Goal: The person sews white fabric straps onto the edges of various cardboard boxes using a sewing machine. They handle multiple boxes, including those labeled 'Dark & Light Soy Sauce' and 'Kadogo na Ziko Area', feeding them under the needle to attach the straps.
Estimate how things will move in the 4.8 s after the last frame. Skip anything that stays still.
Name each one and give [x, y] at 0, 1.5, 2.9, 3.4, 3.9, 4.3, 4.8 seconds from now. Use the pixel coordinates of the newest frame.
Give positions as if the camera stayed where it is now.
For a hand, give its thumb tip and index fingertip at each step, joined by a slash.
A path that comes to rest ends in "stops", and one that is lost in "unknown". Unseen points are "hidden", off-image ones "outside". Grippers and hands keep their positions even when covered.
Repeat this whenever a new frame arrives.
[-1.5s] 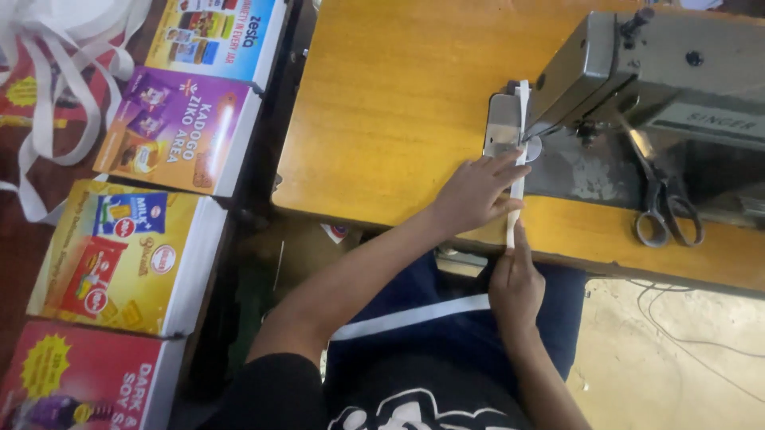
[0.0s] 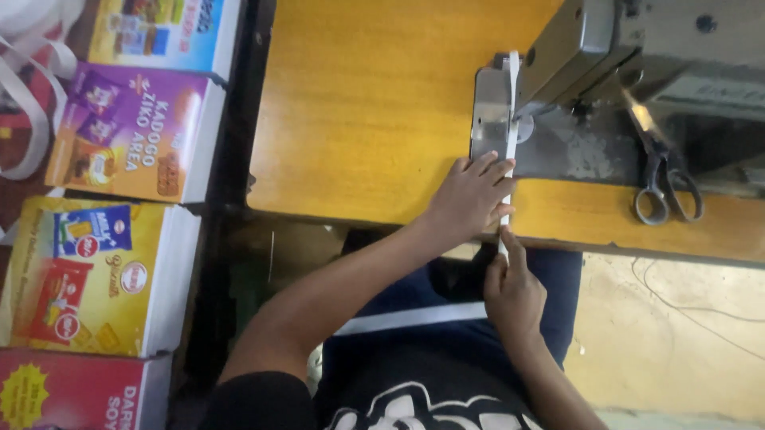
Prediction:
long white fabric strap: [508, 191] [515, 201] [513, 201] [514, 202] [511, 197] [511, 185] [512, 176]
left hand: [518, 209]/[511, 185] [529, 225]/[514, 195] [530, 231]/[515, 188] [530, 227]/[516, 184] [524, 222]/[514, 179] [520, 203]/[514, 166] [520, 191]/[513, 155]
right hand: [498, 260]/[501, 232] [513, 270]/[510, 236] [514, 270]/[510, 241] [514, 269]/[510, 237] [514, 265]/[510, 233] [515, 249]/[512, 217] [515, 236]/[514, 210]

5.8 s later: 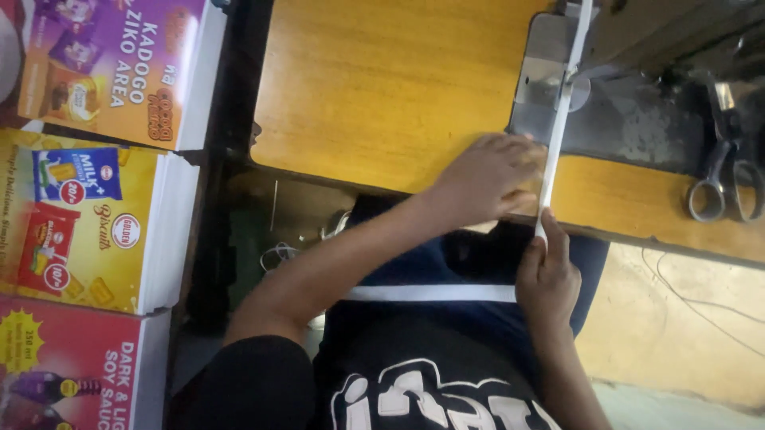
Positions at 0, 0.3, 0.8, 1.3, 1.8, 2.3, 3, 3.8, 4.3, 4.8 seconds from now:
long white fabric strap: [550, 173] [555, 160] [560, 168] [558, 172] [555, 183] [560, 209] [553, 193] [552, 186] stops
red Kenylon tomato sachet card: hidden hidden hidden hidden [467, 116] [487, 161] [478, 150] stops
left hand: [536, 195]/[538, 169] [421, 20]/outside outside unknown
right hand: [537, 241]/[543, 214] [541, 243]/[549, 216] [545, 243]/[557, 225] [545, 251]/[560, 230] [549, 246]/[555, 214] [570, 251]/[560, 215] [540, 252]/[549, 217] [532, 260]/[538, 223] stops

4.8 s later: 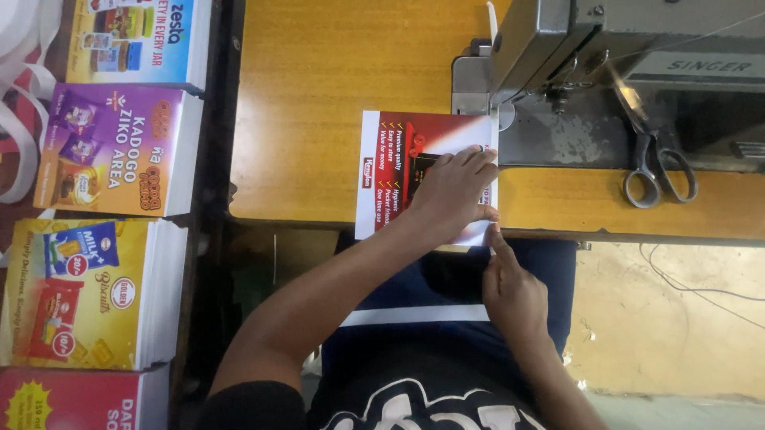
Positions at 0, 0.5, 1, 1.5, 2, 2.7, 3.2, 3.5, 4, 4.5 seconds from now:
left hand: [503, 219]/[496, 174] [502, 220]/[496, 175] [504, 220]/[496, 178] [504, 220]/[495, 178] [503, 219]/[495, 177] [499, 216]/[500, 173] [503, 203]/[501, 168] [498, 208]/[497, 169] [497, 208]/[495, 173] [509, 209]/[506, 172]

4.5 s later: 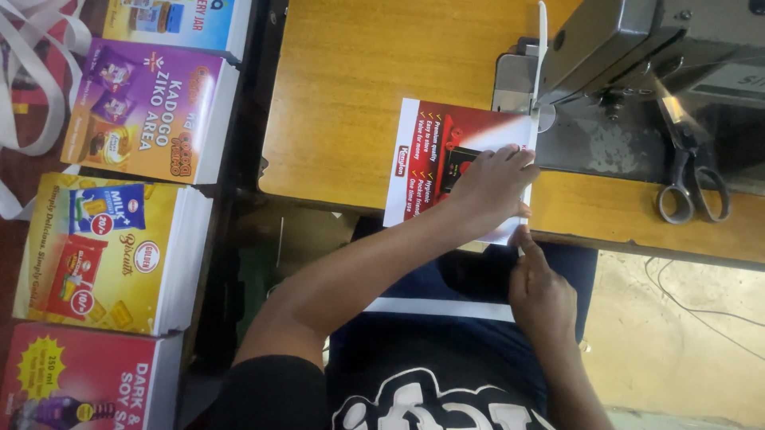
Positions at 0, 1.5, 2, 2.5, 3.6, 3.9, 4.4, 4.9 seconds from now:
long white fabric strap: [527, 195] [528, 192] [532, 194] [534, 182] [531, 199] [531, 185] [533, 173] [535, 151]
red Kenylon tomato sachet card: [460, 173] [466, 170] [485, 166] [486, 152] [487, 140] [488, 126] [493, 110] [492, 94]
left hand: [544, 212]/[544, 174] [530, 221]/[536, 180] [540, 214]/[537, 178] [528, 201]/[531, 166] [528, 210]/[532, 182] [530, 194]/[531, 171] [515, 176]/[527, 172] [525, 150]/[526, 146]
right hand: [520, 263]/[517, 234] [520, 264]/[520, 232] [525, 261]/[523, 231] [528, 248]/[530, 217] [530, 256]/[530, 222] [532, 238]/[531, 209] [538, 207]/[532, 181] [539, 182]/[534, 156]

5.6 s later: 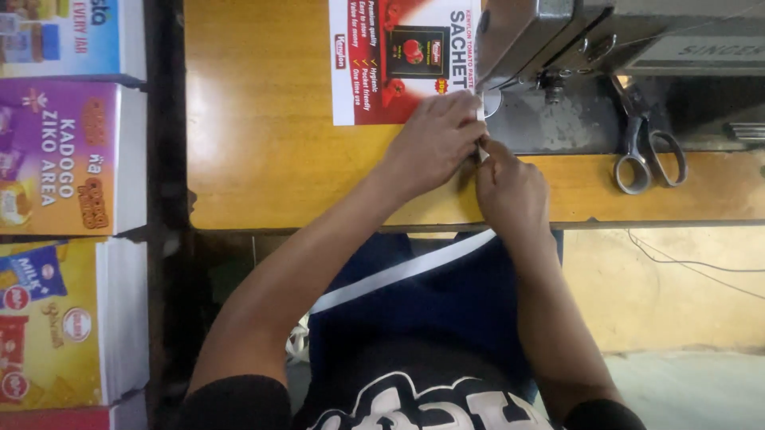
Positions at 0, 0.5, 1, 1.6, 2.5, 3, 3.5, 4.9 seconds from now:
long white fabric strap: [482, 146] [483, 181] [481, 176] [482, 179] [478, 172] [479, 170] [479, 170] [483, 191]
red Kenylon tomato sachet card: [404, 57] [403, 90] stops
yellow and blue Zesta card: [57, 33] [57, 33] [57, 33] [57, 33] hidden hidden [25, 83] [414, 196]
left hand: [482, 148]/[482, 132] [489, 148]/[485, 144] [488, 182]/[485, 155] [489, 191]/[485, 158] [449, 146]/[445, 106] unknown
right hand: [490, 163]/[480, 145] [491, 228]/[489, 196] [482, 241]/[485, 206] [486, 250]/[486, 213] [485, 246]/[486, 215] [487, 248]/[480, 217] [482, 247]/[478, 214] [485, 248]/[486, 217]

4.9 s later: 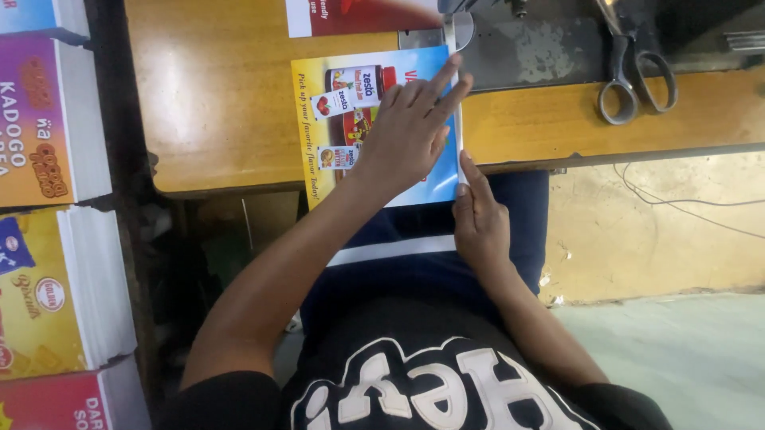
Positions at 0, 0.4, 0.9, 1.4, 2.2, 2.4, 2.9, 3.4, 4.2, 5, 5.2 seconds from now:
long white fabric strap: [459, 129] [457, 127] [456, 117] [455, 99] [454, 110] [455, 121] [455, 110] [454, 101] [449, 57] [458, 88] [463, 123]
yellow and blue Zesta card: [375, 129] [373, 128] [372, 121] [371, 99] [371, 94] [370, 91] [368, 76] [368, 52] [360, 24] outside outside
left hand: [448, 125]/[469, 81] [448, 121]/[457, 96] [457, 128]/[455, 99] [455, 110]/[452, 82] [462, 116]/[450, 91] [461, 134]/[455, 102] [457, 126]/[449, 91] [441, 114]/[449, 103] [423, 58]/[440, 54] [455, 77]/[456, 68] [479, 91]/[458, 76]
right hand: [463, 189]/[463, 157] [461, 192]/[462, 158] [461, 187]/[461, 154] [461, 171]/[460, 138] [467, 200]/[458, 155] [465, 200]/[458, 156] [467, 184]/[457, 146] [465, 147]/[454, 113] [459, 95]/[450, 71] [462, 132]/[458, 107] [467, 189]/[470, 151]

